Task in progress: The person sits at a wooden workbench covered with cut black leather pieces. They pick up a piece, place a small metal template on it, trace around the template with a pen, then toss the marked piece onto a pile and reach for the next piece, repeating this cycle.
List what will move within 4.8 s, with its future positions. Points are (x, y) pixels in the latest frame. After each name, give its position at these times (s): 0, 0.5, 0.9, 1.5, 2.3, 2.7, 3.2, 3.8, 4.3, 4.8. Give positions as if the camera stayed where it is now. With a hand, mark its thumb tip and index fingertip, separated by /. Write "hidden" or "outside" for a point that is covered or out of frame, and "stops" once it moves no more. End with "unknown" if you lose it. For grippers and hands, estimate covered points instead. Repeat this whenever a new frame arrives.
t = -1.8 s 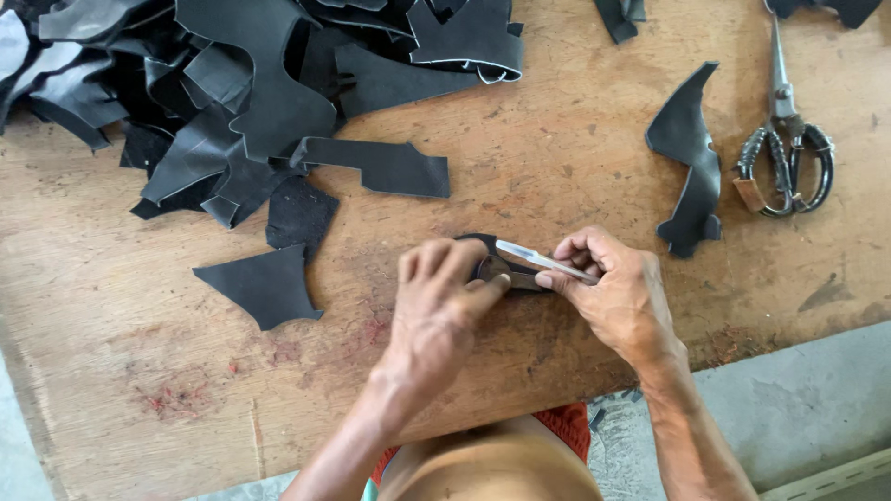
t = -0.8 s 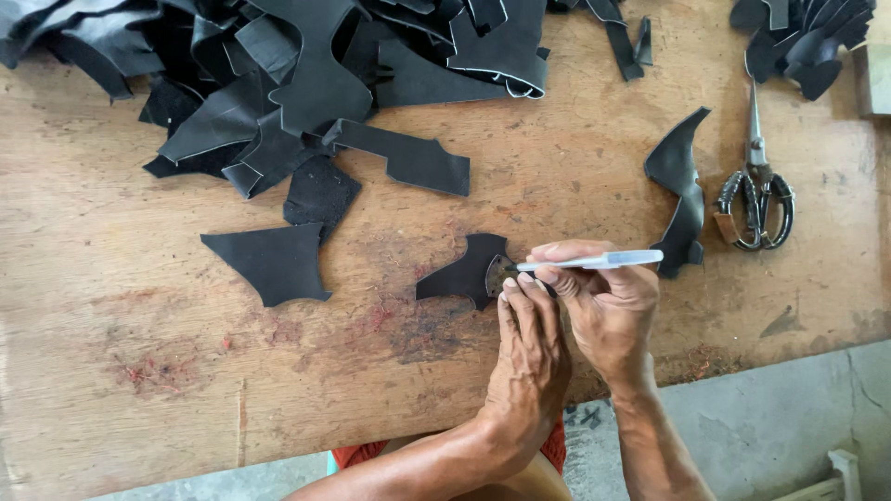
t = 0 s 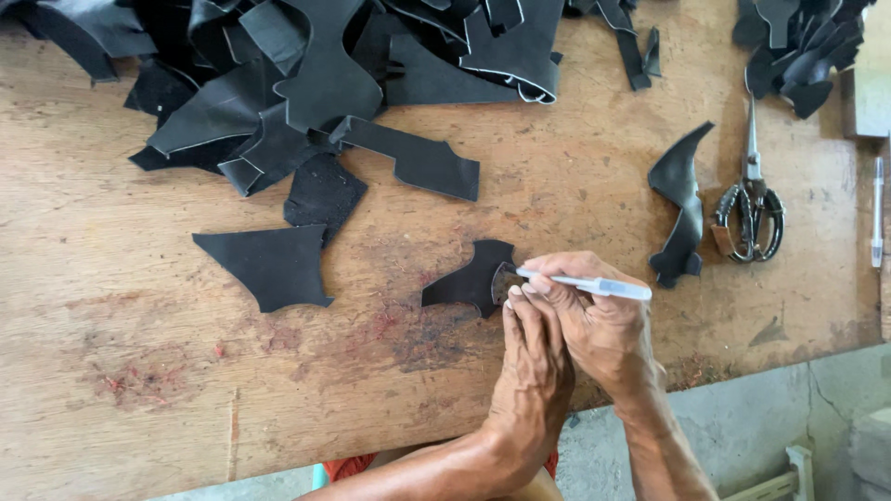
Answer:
white ballpoint pen: (582, 283) (572, 310) (573, 312) (571, 300) (587, 279) (594, 284) (607, 290) (612, 297) (626, 311) (643, 322)
three-armed black leather piece: (476, 280) (476, 283) (482, 280) (484, 281) (482, 282) (483, 281) (484, 280) (485, 280) (490, 280) (494, 266)
left hand: (543, 365)/(542, 299) (547, 394)/(552, 337) (555, 391)/(559, 338) (552, 391)/(556, 336) (543, 371)/(540, 315) (529, 366)/(543, 305) (528, 369)/(537, 316) (531, 372)/(536, 331) (527, 352)/(548, 303) (515, 314)/(548, 296)
right hand: (538, 281)/(541, 267) (530, 310)/(525, 299) (531, 311)/(526, 300) (521, 300)/(518, 287) (537, 275)/(536, 263) (544, 279)/(541, 266) (557, 287)/(555, 273) (563, 292)/(561, 282) (578, 305)/(575, 288) (594, 314)/(592, 303)

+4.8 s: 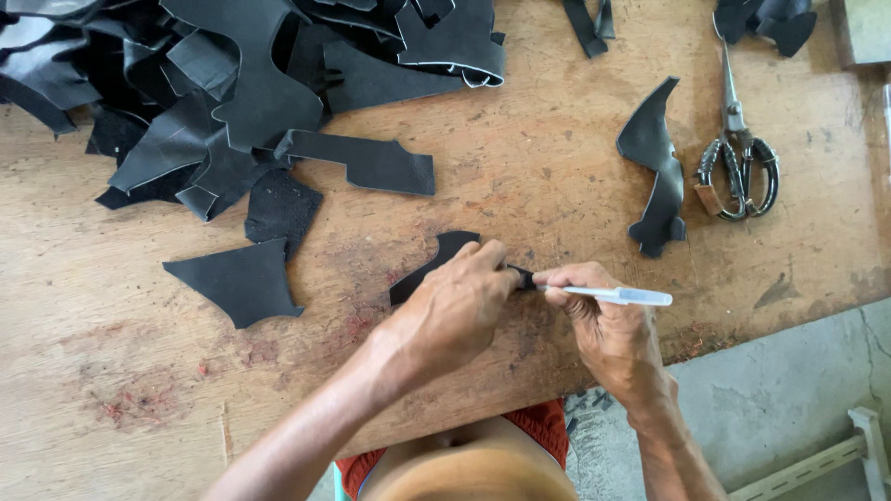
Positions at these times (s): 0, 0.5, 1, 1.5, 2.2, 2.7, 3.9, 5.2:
white ballpoint pen: (601, 294) (597, 296) (584, 291) (557, 299) (570, 288) (518, 262) (629, 219) (610, 228)
small metal template: hidden hidden hidden hidden hidden (488, 271) (584, 216) (553, 243)
three-armed black leather piece: (444, 253) (452, 237) (447, 237) (446, 235) (445, 236) (455, 274) (490, 260) (455, 267)
left hand: (469, 300)/(505, 278) (480, 287)/(515, 279) (479, 282)/(504, 277) (480, 280)/(498, 280) (482, 280)/(501, 275) (437, 260)/(449, 247) (456, 279)/(453, 258) (419, 318)/(403, 303)
right hand: (551, 291)/(548, 280) (544, 297)/(540, 286) (535, 294)/(527, 284) (508, 308)/(498, 297) (522, 295)/(518, 281) (515, 276)/(524, 266) (601, 245)/(605, 255) (589, 261)/(595, 254)

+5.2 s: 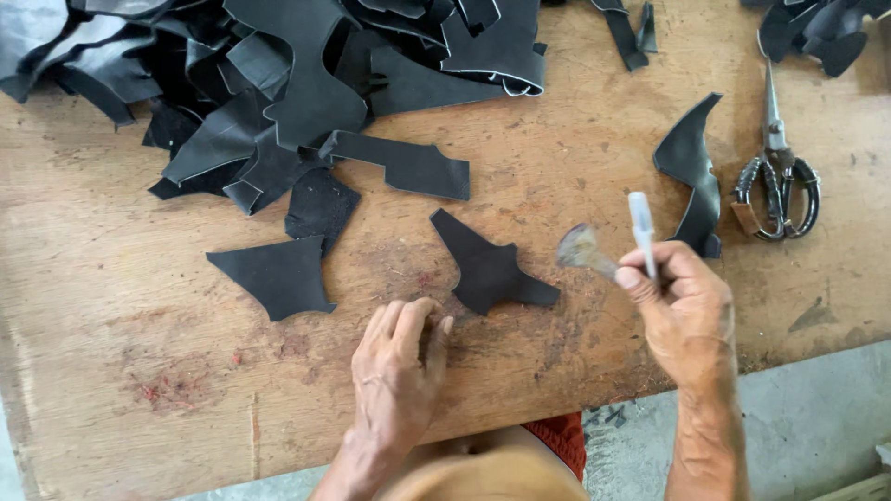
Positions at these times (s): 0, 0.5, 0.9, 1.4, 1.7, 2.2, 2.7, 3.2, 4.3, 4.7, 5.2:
white ballpoint pen: (645, 239) (573, 274) (589, 273) (626, 215) (585, 227) (548, 242) (536, 246) (537, 247) (563, 255) (563, 258) (566, 266)
small metal template: (585, 252) (533, 299) (538, 305) (558, 262) (535, 267) (515, 278) (506, 272) stops
three-armed black leather piece: (489, 271) (489, 271) (494, 300) (477, 261) (476, 259) (469, 266) (466, 259) stops
left hand: (447, 319)/(433, 304) (471, 308)/(438, 276) (487, 304)/(472, 295) (472, 300)/(470, 277) (474, 300)/(471, 276) (458, 319)/(450, 282) (488, 346)/(486, 294) (489, 340)/(488, 290) (437, 338)/(484, 286) (435, 355)/(482, 289) (433, 343)/(481, 286)
right hand: (621, 272)/(628, 266) (568, 309)/(573, 300) (576, 308)/(583, 298) (606, 279)/(604, 242) (576, 274)/(569, 252) (546, 277)/(552, 270) (539, 271)/(546, 264) (539, 271)/(547, 266) (547, 278)/(551, 263) stops

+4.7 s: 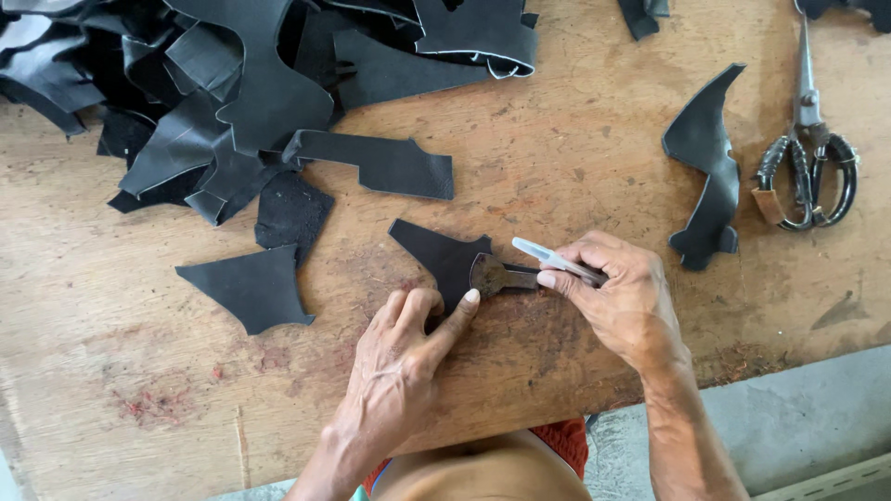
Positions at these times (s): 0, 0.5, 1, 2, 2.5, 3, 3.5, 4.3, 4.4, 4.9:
white ballpoint pen: (557, 260) (561, 268) (557, 264) (573, 300) (646, 331) (562, 239) (541, 245) (542, 248) (538, 246) (542, 241)
small metal template: (494, 276) (495, 275) (495, 276) (529, 300) (590, 317) (535, 241) (507, 227) (512, 226) stops
three-armed black leather piece: (454, 262) (452, 258) (455, 266) (489, 288) (744, 215) (743, 176) stops
curvy black leather piece with narrow waist: (262, 60) (262, 60) (262, 60) (262, 60) (262, 60) (262, 60) (262, 60) (262, 60) (262, 60) outside
notched black leather strip: (377, 161) (377, 161) (377, 161) (377, 161) (377, 161) (405, 160) (420, 127) (415, 136) (430, 153) (421, 99)
long tapered black leather piece: (388, 74) (388, 74) (388, 74) (388, 74) (388, 74) (388, 74) (422, 64) (425, 146) (440, 163) (427, 12)
left hand: (420, 367)/(467, 298) (419, 353)/(468, 293) (425, 369)/(470, 298) (468, 273)/(477, 254) (713, 192)/(720, 177) (384, 183)/(389, 134) (383, 101)/(382, 40) (401, 159)/(381, 102) (415, 186)/(398, 147) (319, 59)/outside
right hand: (540, 280)/(546, 262) (543, 277)/(548, 262) (541, 277)/(553, 263) (548, 320)/(575, 308) (612, 341)/(636, 318) (548, 258)/(558, 240) (520, 239)/(537, 228) (523, 241)/(538, 232) stops

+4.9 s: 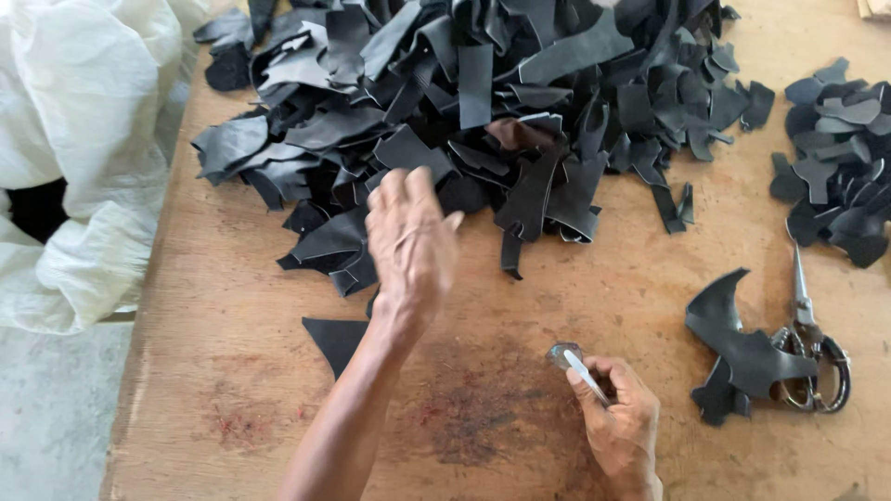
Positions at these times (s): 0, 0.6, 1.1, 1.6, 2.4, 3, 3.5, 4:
white ballpoint pen: (586, 377) (636, 373) (641, 322) (541, 336) (604, 364) (636, 370) (657, 370) (588, 392)
small metal template: (565, 356) (557, 359) (557, 359) (567, 359) (582, 357) (602, 370) (614, 375) (550, 403)
curvy black leather piece with narrow waist: (411, 161) (490, 323) (503, 375) (499, 384) (505, 364) (512, 390) (486, 410) (477, 395)
left hand: (460, 218)/(424, 169) (477, 349)/(482, 308) (490, 407)/(500, 387) (500, 351)/(503, 309) (469, 308)/(477, 294) (499, 326)/(510, 310) (541, 346)/(566, 355) (548, 365)/(565, 367)
right hand: (576, 372)/(586, 369) (597, 374)/(573, 337) (562, 352)/(580, 308) (518, 358)/(519, 329) (583, 384)/(610, 380) (615, 386)/(623, 378) (632, 389)/(636, 381) (580, 422)/(576, 412)

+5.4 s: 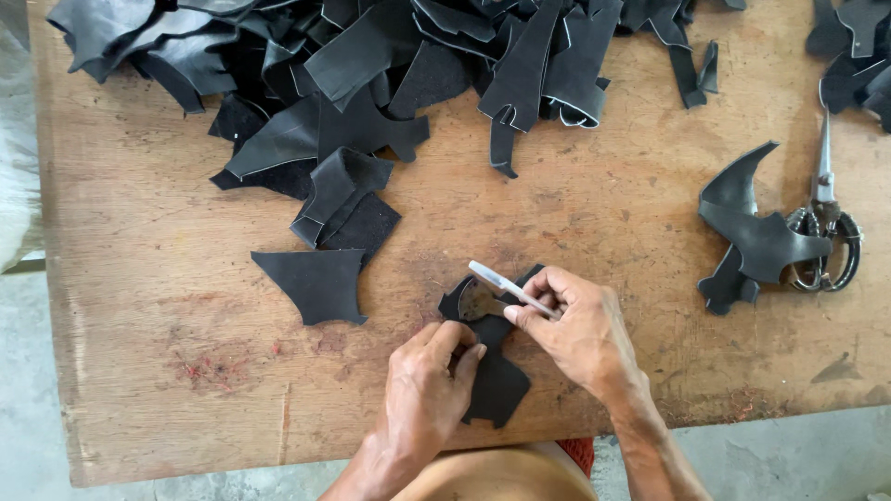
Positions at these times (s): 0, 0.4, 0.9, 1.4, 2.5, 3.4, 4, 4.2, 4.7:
white ballpoint pen: (514, 289) (517, 283) (530, 214) (512, 278) (515, 273) (524, 249) (549, 296) (541, 295) (527, 294)
small metal template: (483, 299) (481, 307) (479, 303) (475, 302) (471, 305) (471, 304) stops
curvy black leather piece with narrow waist: (491, 341) (491, 347) (501, 335) (501, 333) (501, 332) (499, 332) (515, 312) stops
left hand: (480, 348)/(470, 339) (459, 319)/(473, 275) (465, 325)/(466, 279) (459, 324)/(460, 277) (445, 317)/(428, 263) (433, 329)/(474, 309) (518, 369)/(500, 308) (520, 372)/(503, 312) (528, 373)/(508, 308)
right hand: (512, 310)/(525, 304) (516, 311)/(533, 303) (523, 248)/(540, 246) (511, 304)/(512, 288) (509, 308)/(512, 287) (521, 279)/(534, 287) (495, 305)/(487, 285) (487, 299)/(481, 286) (478, 296)/(474, 285)

